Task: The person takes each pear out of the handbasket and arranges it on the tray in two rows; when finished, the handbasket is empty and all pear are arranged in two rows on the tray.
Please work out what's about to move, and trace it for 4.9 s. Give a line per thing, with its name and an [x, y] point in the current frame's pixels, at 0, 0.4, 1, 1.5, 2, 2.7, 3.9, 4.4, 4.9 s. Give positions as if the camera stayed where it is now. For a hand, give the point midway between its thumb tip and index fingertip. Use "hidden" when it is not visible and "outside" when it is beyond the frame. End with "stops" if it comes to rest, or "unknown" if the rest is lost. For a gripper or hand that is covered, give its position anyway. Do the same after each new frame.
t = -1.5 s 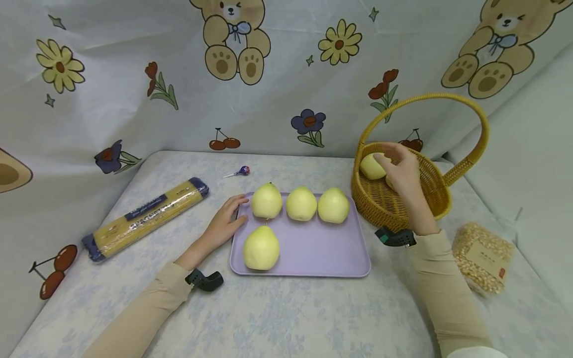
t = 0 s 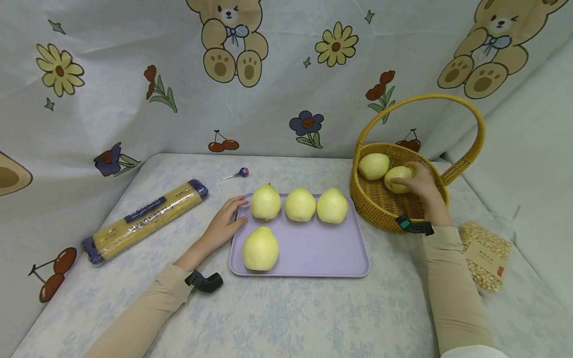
pale yellow pear: [399, 179] [395, 183] [396, 174] [388, 166] [348, 185] [304, 238] [300, 246] stops
right hand: [404, 171] [398, 177] [400, 165] [390, 159] [350, 182] [302, 240] [297, 249] [295, 246] [326, 191]

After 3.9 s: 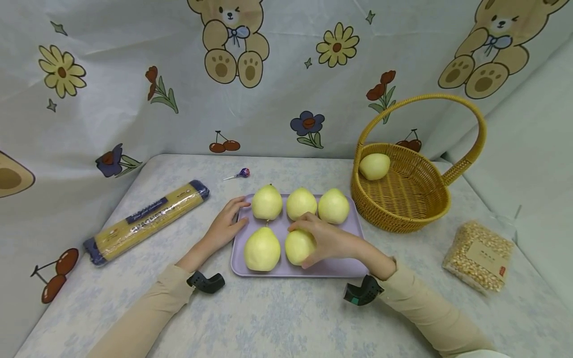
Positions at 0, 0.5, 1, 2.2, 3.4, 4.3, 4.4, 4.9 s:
pale yellow pear: [374, 166] [374, 166] [374, 166] [374, 166] [373, 168] [379, 159] [382, 160] [382, 176]
right hand: [299, 250] [296, 246] [328, 191] [383, 143] [373, 162] [380, 151] [382, 152] [382, 167]

